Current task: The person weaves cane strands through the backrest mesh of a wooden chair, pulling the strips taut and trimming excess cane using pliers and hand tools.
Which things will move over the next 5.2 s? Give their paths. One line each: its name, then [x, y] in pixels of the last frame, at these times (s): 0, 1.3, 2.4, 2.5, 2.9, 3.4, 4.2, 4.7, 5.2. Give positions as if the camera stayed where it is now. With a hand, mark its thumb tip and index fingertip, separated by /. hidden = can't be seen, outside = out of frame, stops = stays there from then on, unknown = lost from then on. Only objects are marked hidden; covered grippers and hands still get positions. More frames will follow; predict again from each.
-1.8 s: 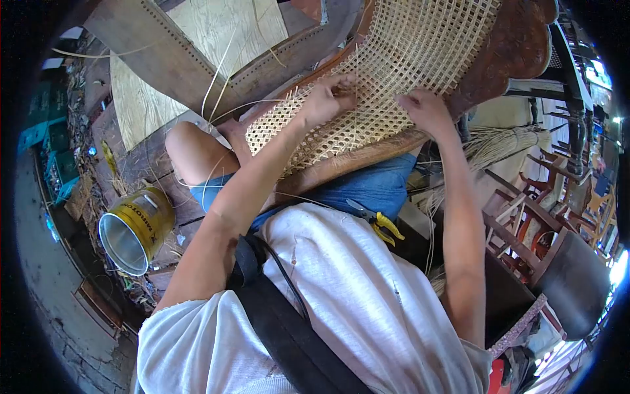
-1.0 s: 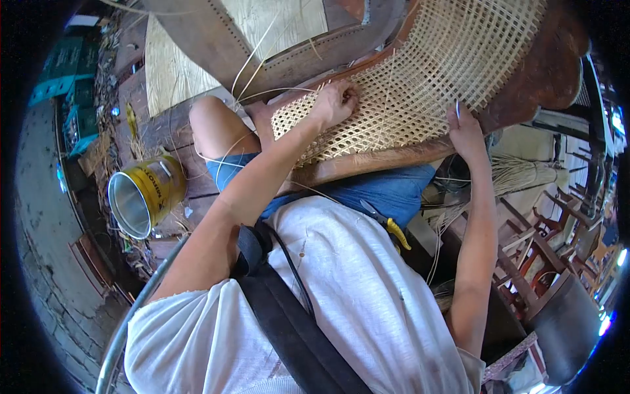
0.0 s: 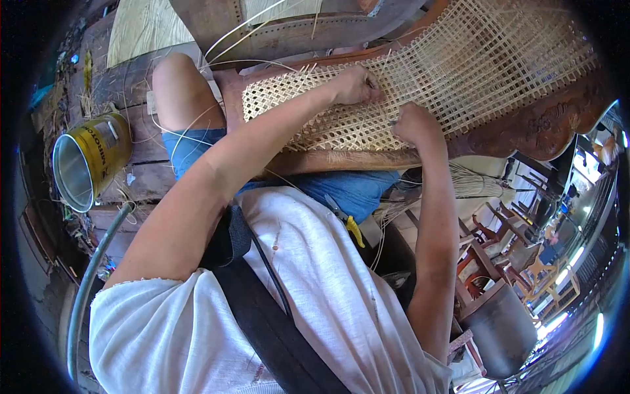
slim curved metal weaving tool: hidden hidden [466, 157] [471, 153] hidden hidden hidden [435, 124] [442, 140]
thin cane strand: [388, 106] [389, 113] [437, 143] [442, 142] [410, 107] [395, 112] [441, 145] [431, 117] [403, 117]
left hand: [380, 99]/[375, 95] [384, 112]/[381, 107] [380, 114]/[386, 111] [394, 119]/[398, 116] [405, 102]/[403, 99] [388, 106]/[388, 101] [387, 121]/[391, 115] [427, 110]/[426, 110] [395, 111]/[393, 108]
right hand: [404, 125]/[404, 119] [391, 123]/[407, 123] [459, 161]/[465, 162] [462, 158]/[469, 158] [416, 130]/[421, 126] [404, 123]/[405, 119] [463, 159]/[471, 172] [439, 130]/[445, 137] [415, 129]/[418, 125]

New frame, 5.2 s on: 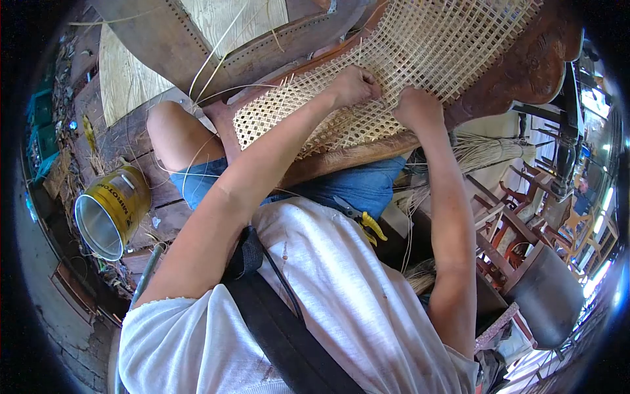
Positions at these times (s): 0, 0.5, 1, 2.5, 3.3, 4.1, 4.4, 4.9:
slim curved metal weaving tool: [434, 112] [446, 126] [456, 140] hidden hidden hidden hidden hidden
thin cane strand: [390, 100] [399, 107] [435, 111] [398, 103] [407, 110] [436, 100] [409, 109] [413, 107]
left hand: [380, 96]/[378, 94] [388, 107]/[385, 101] [353, 91]/[359, 79] [390, 97]/[387, 100] [397, 113]/[396, 106] [423, 95]/[426, 98] [396, 98]/[397, 100] [407, 106]/[405, 99]
right hand: [404, 109]/[406, 104] [414, 111]/[429, 109] [451, 116]/[445, 122] [414, 111]/[416, 108] [419, 113]/[433, 113] [445, 102]/[455, 111] [428, 118]/[430, 114] [419, 111]/[428, 109]

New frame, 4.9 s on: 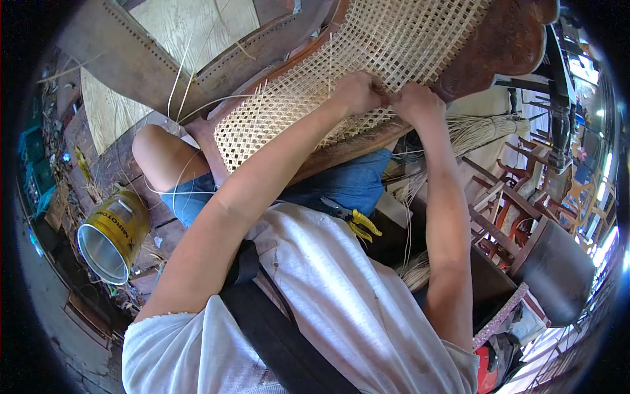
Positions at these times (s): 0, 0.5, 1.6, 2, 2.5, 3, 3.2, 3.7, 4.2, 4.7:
slim curved metal weaving tool: hidden hidden hidden hidden hidden hidden hidden [452, 118] [354, 187] [356, 208]
thin cane strand: [390, 97] [425, 98] [403, 101] [427, 95] [409, 99] [413, 102] [407, 102] [435, 105] [433, 115] [433, 115]
left hand: [384, 96]/[381, 89] [405, 98]/[406, 93] [392, 102]/[391, 95] [415, 96]/[415, 94] [398, 90]/[399, 95] [402, 102]/[403, 97] [399, 103]/[402, 95] [390, 355]/[406, 332] outside outside
right hand: [397, 100]/[406, 97] [441, 98]/[457, 111] [413, 102]/[430, 103] [436, 95]/[455, 108] [424, 100]/[427, 99] [416, 104]/[426, 103] [418, 101]/[435, 101] [443, 123]/[443, 132] [347, 200]/[360, 200] [349, 226]/[356, 213]

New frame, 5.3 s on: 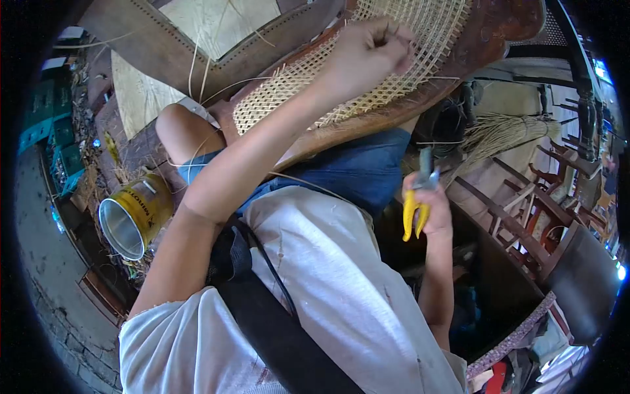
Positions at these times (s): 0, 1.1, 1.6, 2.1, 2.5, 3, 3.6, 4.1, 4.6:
yellow-handled cutting pliers: [420, 193] [446, 117] [452, 115] [435, 97] [431, 95] [462, 141] [355, 70] [293, 82] [267, 91]
slim curved metal weaving tool: [435, 177] [456, 99] [463, 100] [441, 94] [437, 89] [474, 135] [335, 71] [242, 54] [258, 66]
left hand: [410, 48]/[414, 45] [435, 80]/[434, 74] [429, 77]/[428, 75] [423, 78]/[424, 70] [421, 75]/[421, 67] [431, 76]/[422, 71] [320, 63]/[358, 83] [243, 67]/[251, 61] [259, 79]/[258, 79]
right hand: [414, 196]/[405, 182] [435, 107]/[437, 110] [438, 102]/[438, 99] [428, 102]/[442, 74] [423, 101]/[435, 76] [448, 127]/[452, 119] [347, 60]/[353, 50] [280, 80]/[283, 74] [257, 90]/[262, 99]

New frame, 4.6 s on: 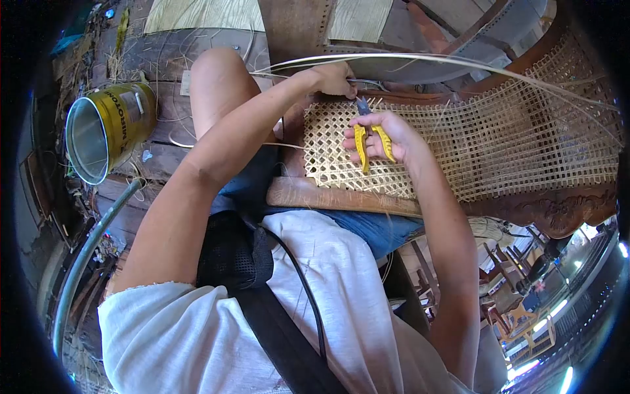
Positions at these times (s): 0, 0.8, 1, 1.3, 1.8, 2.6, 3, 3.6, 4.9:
yellow-handled cutting pliers: [370, 131] [406, 192] [377, 263] stops
slim curved metal weaving tool: [362, 82] [355, 64] [367, 69] [362, 72] [368, 84] [369, 84] [364, 77] [365, 79] [368, 81]
left hand: [355, 96]/[350, 91] [363, 81]/[362, 73] [357, 83]/[352, 73] [360, 84]/[354, 78] [361, 100]/[357, 95] [366, 99]/[360, 98] [354, 97]/[352, 89] [357, 102]/[354, 90] [359, 103]/[350, 87]
right hand: [358, 117]/[350, 123] [392, 196]/[392, 194] [371, 264]/[380, 250] [367, 260]/[368, 250] [390, 128]/[390, 121] [372, 102]/[372, 97] [369, 101]/[366, 98] [368, 100]/[365, 98] [376, 117]/[367, 107]

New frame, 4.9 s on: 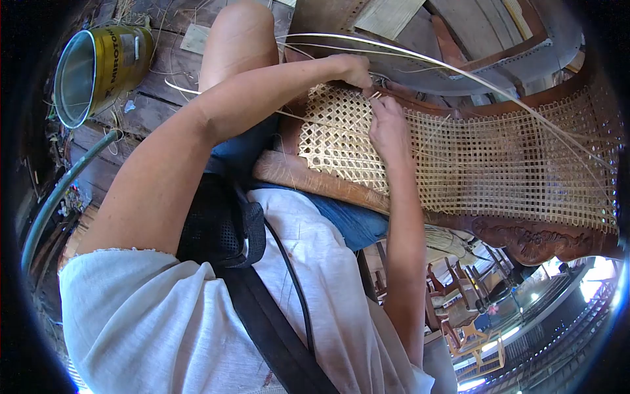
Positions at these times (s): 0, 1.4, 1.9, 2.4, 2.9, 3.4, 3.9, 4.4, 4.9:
slim curved metal weaving tool: [379, 77] [379, 75] [377, 74] [378, 74] [377, 75] [377, 75] [377, 75] [373, 60] [365, 69]
left hand: [366, 96]/[359, 78] [364, 96]/[366, 84] [363, 92]/[361, 82] [362, 92]/[362, 83] [361, 92]/[361, 82] [363, 92]/[361, 85] [362, 90]/[359, 83] [375, 71]/[367, 69] [350, 88]/[349, 84]
right hand: [380, 113]/[373, 101] [374, 105]/[373, 93] [377, 103]/[375, 95] [376, 104]/[375, 94] [374, 105]/[375, 95] [372, 107]/[377, 98] [373, 107]/[375, 96] outside outside

